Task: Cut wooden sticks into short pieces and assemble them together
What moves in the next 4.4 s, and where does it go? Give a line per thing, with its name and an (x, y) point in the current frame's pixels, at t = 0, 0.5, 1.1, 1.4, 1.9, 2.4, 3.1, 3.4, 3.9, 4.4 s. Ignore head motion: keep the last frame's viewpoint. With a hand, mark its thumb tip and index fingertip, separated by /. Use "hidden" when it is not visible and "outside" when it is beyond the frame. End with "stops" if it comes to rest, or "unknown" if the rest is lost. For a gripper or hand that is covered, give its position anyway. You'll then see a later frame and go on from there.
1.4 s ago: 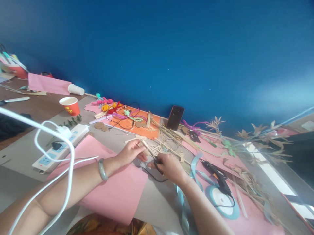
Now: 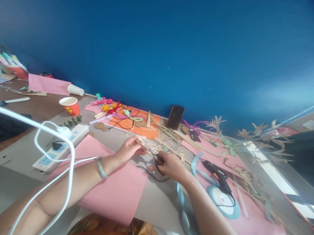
flat wooden strip: (142, 142) (142, 141) (142, 143) (142, 143) (143, 143) (143, 143) (144, 144) (144, 146) (144, 148) (144, 151)
left hand: (146, 143)/(142, 143) (145, 143)/(143, 144) (145, 146)/(145, 146) (145, 145)/(144, 145) (145, 146)/(143, 145) (146, 146)/(142, 145) (146, 147)/(143, 149) (146, 148)/(143, 150) (147, 151)/(144, 153) (148, 153)/(143, 155)
right hand: (151, 165)/(161, 165) (150, 165)/(162, 165) (153, 163)/(164, 165) (153, 163)/(165, 164) (156, 163)/(164, 163) (157, 162)/(166, 161) (157, 162)/(165, 162) (158, 163)/(165, 163) stops

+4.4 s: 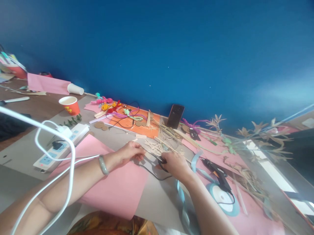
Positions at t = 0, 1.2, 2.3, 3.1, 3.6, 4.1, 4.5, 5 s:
dark-handled scissors: (159, 158) (160, 151) (157, 155) (157, 156) (157, 156) (157, 156) (157, 156) (161, 148)
flat wooden strip: (145, 149) (149, 153) (143, 140) (143, 141) (144, 142) (145, 144) (146, 145) (146, 146)
left hand: (148, 151)/(144, 153) (151, 154)/(148, 153) (144, 141)/(143, 145) (145, 145)/(147, 147) (146, 144)/(147, 147) (147, 147)/(148, 150) (148, 147)/(148, 151) (147, 145)/(147, 150)
right hand: (159, 163)/(165, 163) (152, 154)/(157, 154) (154, 162)/(164, 161) (153, 163)/(165, 163) (155, 160)/(166, 164) (153, 163)/(164, 164) (154, 161)/(164, 165) (157, 151)/(165, 158)

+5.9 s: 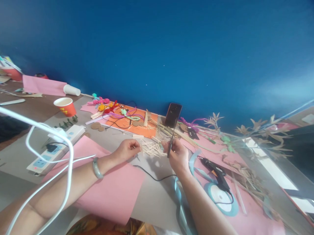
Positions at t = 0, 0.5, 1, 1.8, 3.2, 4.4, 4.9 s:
dark-handled scissors: (171, 143) (169, 142) (173, 141) (173, 142) (168, 144) (168, 147) (162, 146)
left hand: (142, 149)/(139, 150) (140, 157)/(144, 153) (140, 159)/(142, 158) (142, 158)/(146, 155) (144, 161)/(147, 154) (147, 169)/(151, 165) (148, 169)/(150, 166)
right hand: (163, 142)/(168, 149) (163, 143)/(169, 149) (166, 141)/(171, 146) (167, 140)/(171, 145) (163, 146)/(167, 149) (166, 150)/(168, 151) (166, 153)/(165, 151)

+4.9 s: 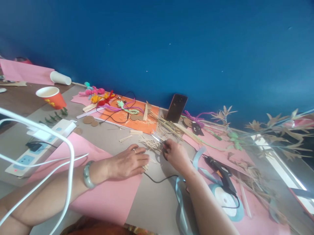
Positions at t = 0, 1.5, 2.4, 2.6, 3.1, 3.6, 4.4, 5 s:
pile of short cut sticks: (152, 147) (152, 147) (152, 147) (152, 147) (151, 153) stops
left hand: (145, 170)/(148, 166) (146, 171)/(148, 166) (146, 171)/(148, 166) (146, 170)/(148, 163) (146, 170)/(150, 162) (145, 170)/(150, 163) (145, 170)/(153, 158) (145, 169)/(154, 159)
right hand: (166, 151)/(165, 149) (163, 146)/(167, 144) (166, 150)/(167, 149) (167, 150)/(169, 149) (159, 150)/(160, 149) (158, 151)/(160, 151) (156, 148)/(159, 148) (158, 151)/(159, 150)

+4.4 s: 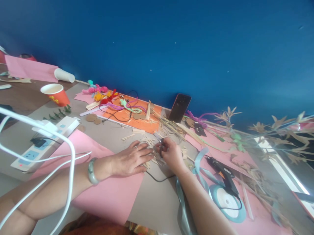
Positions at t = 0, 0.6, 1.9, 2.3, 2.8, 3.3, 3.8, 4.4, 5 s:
dark-handled scissors: (161, 144) (161, 144) (161, 145) (161, 144) (161, 144) (161, 144) (159, 143) (156, 149) (162, 149)
pile of short cut sticks: (154, 153) (154, 153) (154, 154) (153, 154) (153, 154) (153, 153) (149, 154) (147, 154) (147, 161)
left hand: (148, 169)/(156, 157) (147, 168)/(156, 158) (148, 165)/(153, 151) (147, 164)/(152, 149) (147, 165)/(152, 149) (149, 167)/(153, 155) (144, 149)/(147, 141) (133, 139)/(143, 135) (132, 131)/(133, 129)
right hand: (158, 147)/(162, 148) (160, 150)/(162, 149) (161, 152)/(163, 151) (161, 152)/(162, 152) (162, 152)/(163, 152) (162, 152)/(164, 152) (157, 147)/(158, 141) (155, 152)/(152, 146) (159, 148)/(158, 146)

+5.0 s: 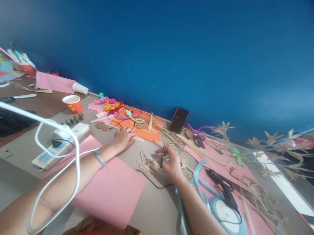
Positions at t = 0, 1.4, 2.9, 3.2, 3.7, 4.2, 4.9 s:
flat wooden strip: (139, 139) (152, 154) (150, 155) (150, 155) (151, 157) (151, 159) (143, 145)
left hand: (136, 139)/(136, 137) (153, 151)/(149, 153) (151, 153)/(145, 155) (151, 156)/(148, 151) (152, 153)/(145, 152) (153, 156)/(149, 157) (145, 143)/(144, 146)
right hand: (160, 156)/(159, 154) (155, 158)/(157, 155) (152, 157)/(159, 156) (153, 157)/(159, 156) (151, 157)/(158, 156) (151, 158)/(158, 157) (159, 163)/(164, 163)

